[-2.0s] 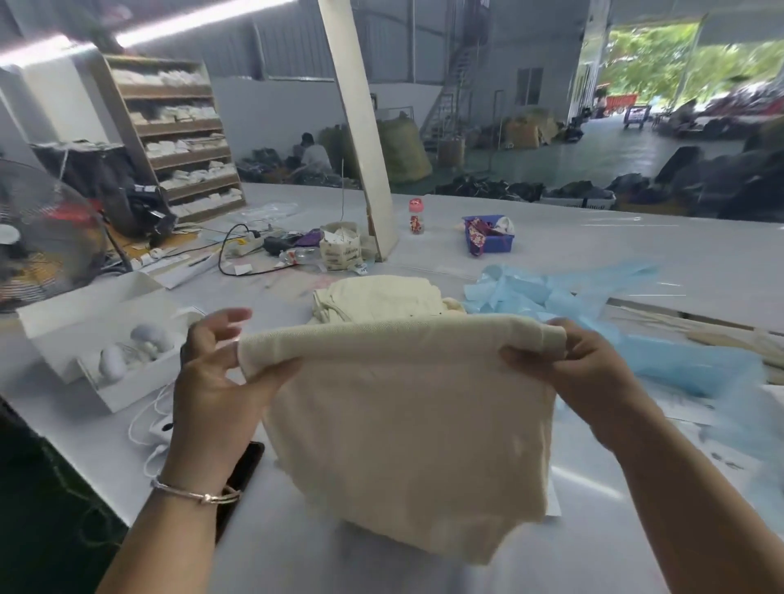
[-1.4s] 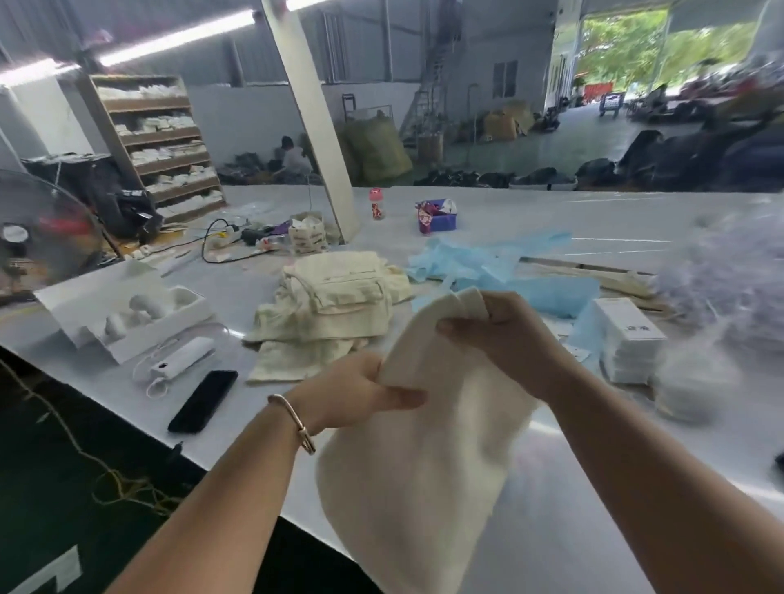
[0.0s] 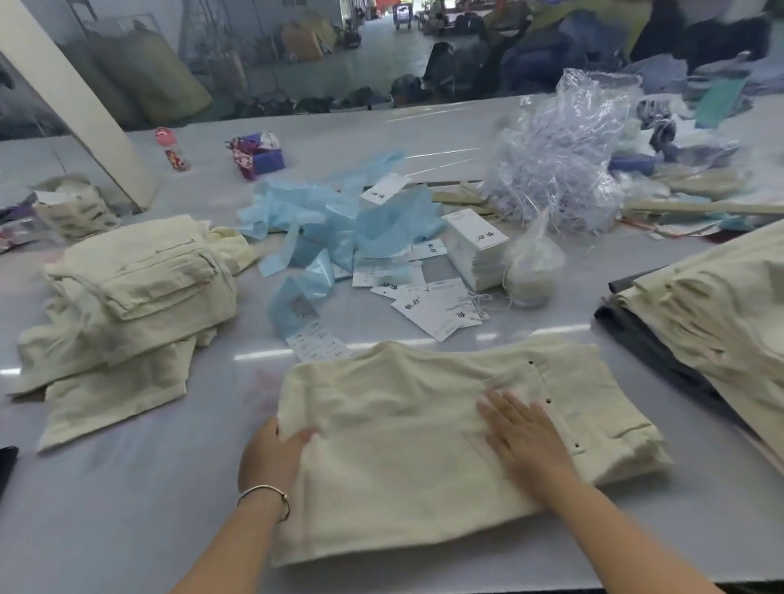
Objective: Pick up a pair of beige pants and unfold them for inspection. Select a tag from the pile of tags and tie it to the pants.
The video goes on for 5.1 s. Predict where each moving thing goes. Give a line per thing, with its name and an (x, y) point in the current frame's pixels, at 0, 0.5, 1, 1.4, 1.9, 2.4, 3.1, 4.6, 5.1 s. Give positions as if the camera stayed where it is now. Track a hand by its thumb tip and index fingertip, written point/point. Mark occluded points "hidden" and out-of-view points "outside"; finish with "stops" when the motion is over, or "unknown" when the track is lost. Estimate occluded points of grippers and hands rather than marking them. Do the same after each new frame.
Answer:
beige pants with back pocket: (453, 441) (438, 436) (429, 447) (423, 447) (418, 439) (416, 441) (447, 408) stops
left hand: (317, 426)/(295, 437) (367, 424)/(371, 421) (523, 427)/(520, 419) (511, 417)/(521, 437) (494, 404)/(508, 416) (491, 403)/(503, 418) (505, 390)/(527, 396) (298, 279)/(308, 284) (303, 283)/(310, 290)
right hand: (487, 427)/(479, 393) (612, 415)/(635, 408) (514, 455)/(507, 441) (518, 435)/(546, 421) (618, 401)/(606, 395) (599, 401)/(587, 399) (556, 344)/(549, 335) (310, 290)/(300, 275) (311, 286)/(307, 284)

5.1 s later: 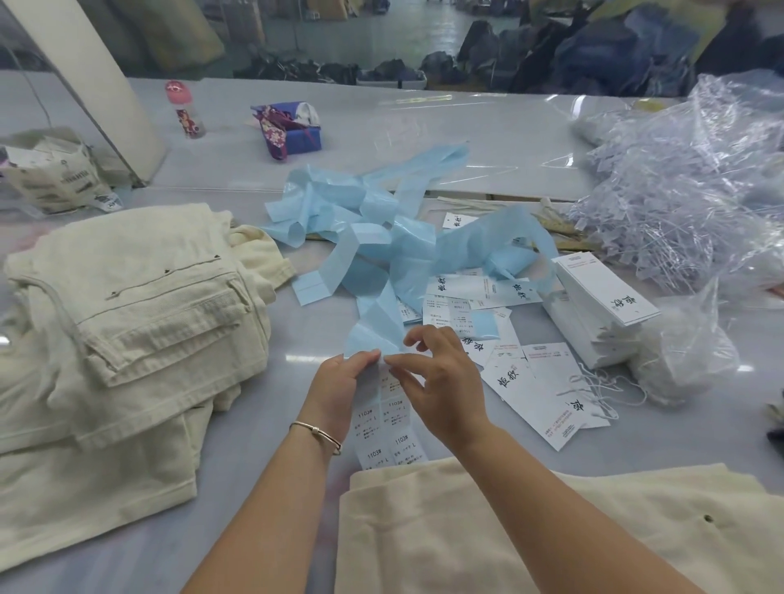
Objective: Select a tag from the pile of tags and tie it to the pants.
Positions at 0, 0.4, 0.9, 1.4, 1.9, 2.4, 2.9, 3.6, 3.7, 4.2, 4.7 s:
white hang tag: (533, 399) (533, 399) (533, 399) (533, 399) (533, 399) (520, 390) (541, 403) (535, 391) (547, 400) (640, 469) (675, 506)
spare white hang tag: hidden hidden hidden hidden hidden hidden (552, 407) (563, 374) (562, 383) (632, 396) (632, 396)
small white sticker label: (392, 380) (392, 380) (407, 395) (522, 448) (554, 469) (516, 397) (488, 335) (467, 322) (461, 318) (568, 355) (617, 470)
left hand: (378, 351)/(385, 360) (389, 356)/(390, 364) (386, 357)/(383, 369) (390, 358)/(346, 332) (555, 465)/(563, 477) (522, 438)/(523, 408) (570, 398)/(491, 338) (532, 389)/(483, 327) (525, 389)/(478, 328) (661, 478)/(594, 370) (632, 491)/(631, 496)
right hand: (395, 365)/(392, 362) (401, 373)/(401, 372) (414, 398)/(416, 399) (549, 439)/(553, 435) (616, 440)/(619, 414) (514, 414)/(536, 386) (560, 417)/(558, 406) (590, 388)/(573, 368) (576, 391)/(563, 378) (635, 454)/(606, 462) (656, 542)/(649, 446)

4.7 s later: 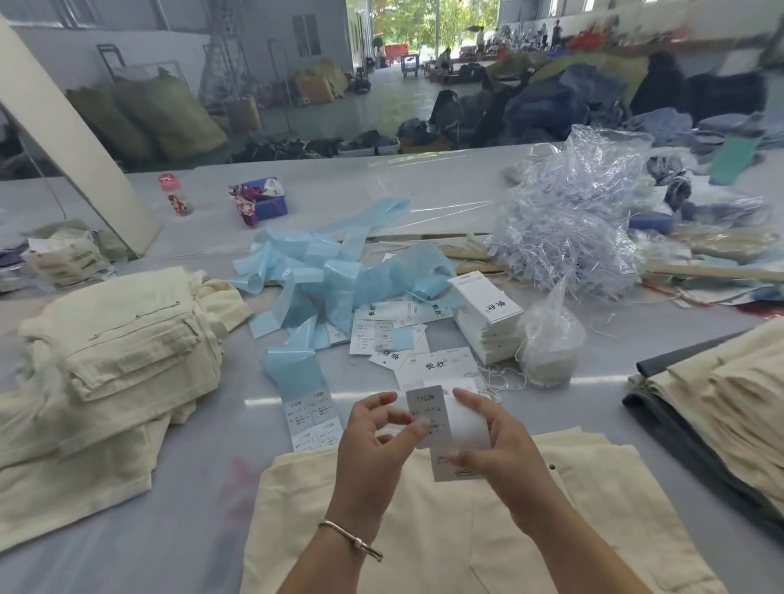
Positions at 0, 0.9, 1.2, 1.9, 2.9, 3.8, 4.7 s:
white hang tag: (458, 431) (451, 436) (465, 443) (457, 433) (473, 431) (419, 404) (465, 420)
small white sticker label: (428, 414) (392, 355) (450, 405) (453, 426) (475, 426) (422, 409) (466, 426)
thin white tag string: hidden hidden hidden hidden (514, 379) (493, 380) (490, 383)
left hand: (424, 422)/(418, 424) (436, 426)/(395, 366) (457, 424)/(446, 413) (464, 435)/(444, 423) (478, 447)/(454, 407) (414, 398)/(415, 394) (465, 406)/(488, 410)
right hand: (451, 461)/(449, 395) (445, 453)/(446, 400) (455, 465)/(458, 402) (449, 462)/(453, 392) (479, 395)/(484, 387) (488, 400)/(487, 401) (490, 384)/(497, 383)

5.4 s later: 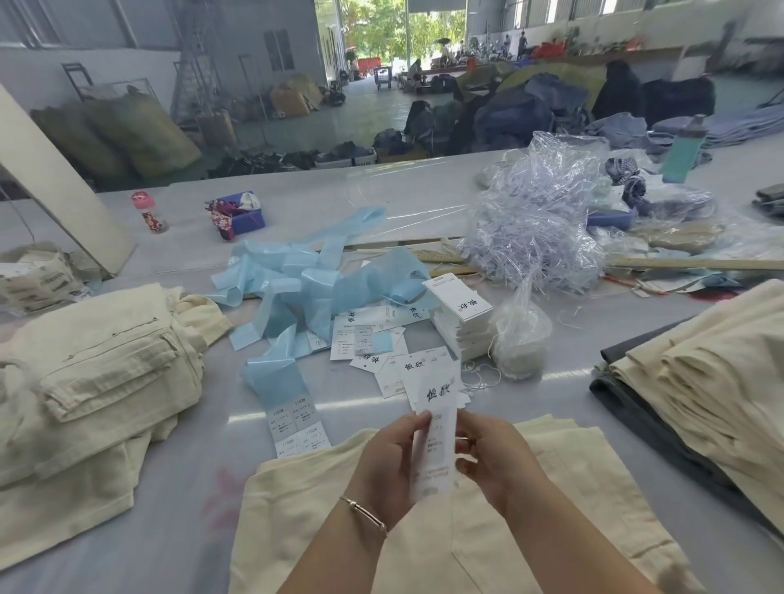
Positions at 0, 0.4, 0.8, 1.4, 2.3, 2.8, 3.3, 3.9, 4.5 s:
white hang tag: (435, 431) (425, 467) (403, 474) (421, 469) (542, 448) (774, 491) (723, 515) (706, 509) (696, 517)
small white sticker label: (434, 441) (426, 467) (404, 475) (422, 470) hidden hidden hidden (705, 512) (695, 514)
thin white tag string: (461, 423) (458, 418) (442, 404) (432, 405) (547, 409) (778, 414) (656, 528) (656, 524) (689, 542)
left hand: (437, 414)/(461, 412) (429, 437)/(435, 435) (397, 408)/(403, 419) (411, 398)/(441, 403) (538, 399)/(544, 403) (648, 550)/(637, 529) (640, 520)/(647, 527) (615, 500)/(620, 503) (677, 510)/(683, 503)
right hand: (437, 414)/(431, 423) (444, 416)/(436, 411) (435, 400)/(437, 409) (433, 404)/(437, 419) (547, 411)/(547, 415) (768, 410)/(772, 411) (655, 542)/(667, 553) (678, 548)/(671, 530) outside/(704, 575)

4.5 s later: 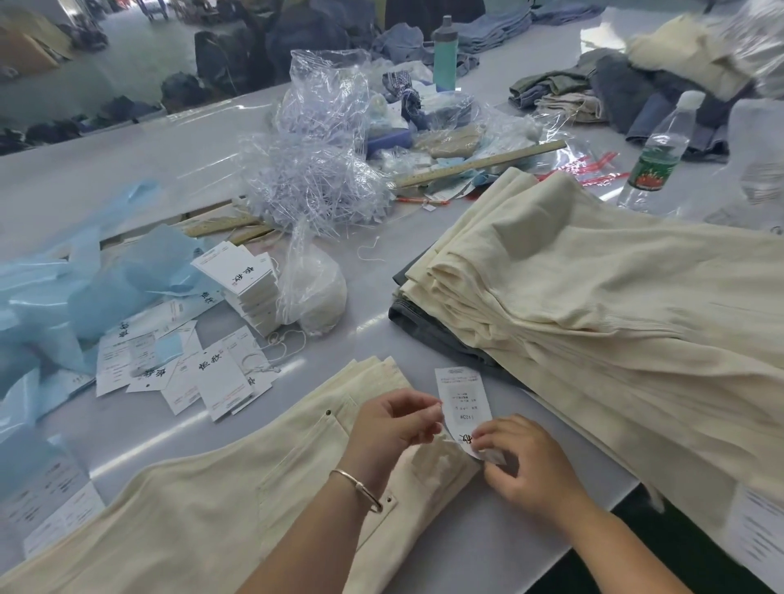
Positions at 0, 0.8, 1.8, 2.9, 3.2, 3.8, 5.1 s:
beige pants with back pocket: (257, 508) (257, 508) (257, 508) (257, 508) (257, 508) outside (768, 271)
white hang tag: (466, 408) (474, 401) (474, 401) (474, 401) (474, 401) (464, 429) hidden
small white sticker label: (464, 405) (476, 401) (476, 401) (476, 401) (476, 401) (460, 422) hidden
thin white tag string: (453, 438) (475, 438) (471, 433) (455, 442) (451, 445) hidden hidden
left hand: (440, 415)/(441, 409) (466, 435)/(472, 437) (465, 433)/(471, 434) (415, 426)/(413, 415) (123, 590)/(125, 565) outside (548, 211)/(539, 207)
right hand: (486, 469)/(475, 455) (479, 439)/(479, 443) (471, 434)/(469, 436) (450, 421)/(434, 384) (248, 493)/(229, 419) (244, 509)/(262, 495) (690, 258)/(688, 228)

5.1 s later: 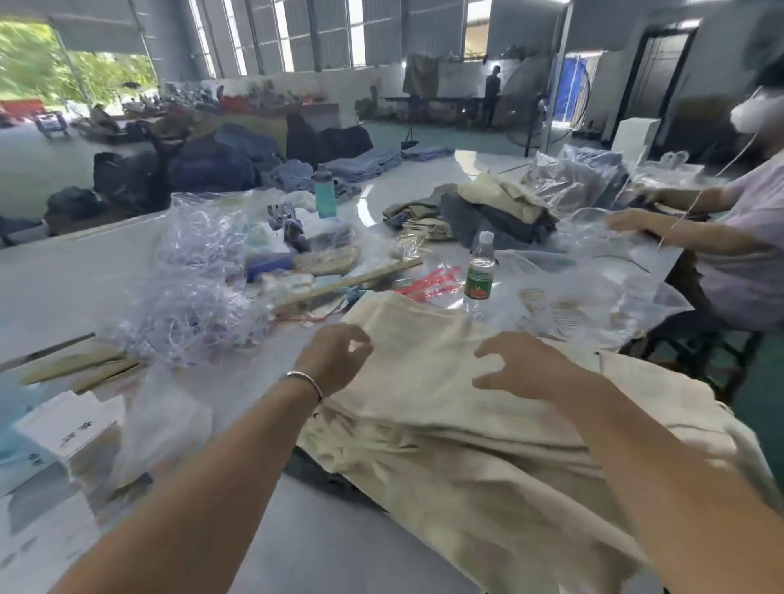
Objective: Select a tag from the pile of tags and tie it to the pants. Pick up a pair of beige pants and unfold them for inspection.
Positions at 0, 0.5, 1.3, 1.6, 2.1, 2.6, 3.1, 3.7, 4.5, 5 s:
beige pants with back pocket: (514, 386) (495, 394) stops
left hand: (369, 345)/(366, 340) (354, 410)/(362, 405) unknown
right hand: (471, 377)/(473, 350) (403, 399)/(388, 380) outside outside outside unknown

